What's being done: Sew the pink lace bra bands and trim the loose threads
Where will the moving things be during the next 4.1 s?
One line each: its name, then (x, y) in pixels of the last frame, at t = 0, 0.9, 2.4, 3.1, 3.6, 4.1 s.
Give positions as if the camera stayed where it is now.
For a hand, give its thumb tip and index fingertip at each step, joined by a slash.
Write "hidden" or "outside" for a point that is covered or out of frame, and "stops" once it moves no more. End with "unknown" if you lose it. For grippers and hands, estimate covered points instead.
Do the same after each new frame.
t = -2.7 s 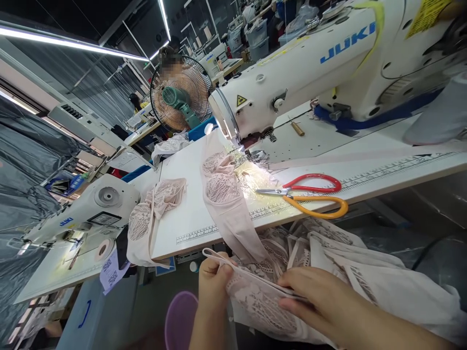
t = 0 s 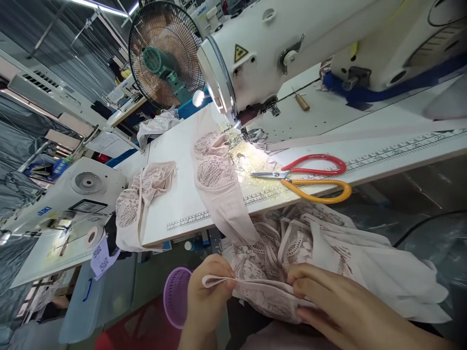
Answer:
pale pink lace bra: (269, 297) (270, 303) (293, 291) (285, 284) (261, 284) (260, 288)
left hand: (232, 280)/(232, 282) (224, 296)/(225, 295) (298, 269)/(263, 225) (281, 255)/(279, 265) (241, 243)/(241, 251) (241, 240)/(239, 249)
right hand: (303, 301)/(294, 303) (306, 303)/(294, 293) (305, 258)/(300, 256) (277, 241)/(287, 252) (290, 283)/(286, 293) (289, 293)/(275, 278)

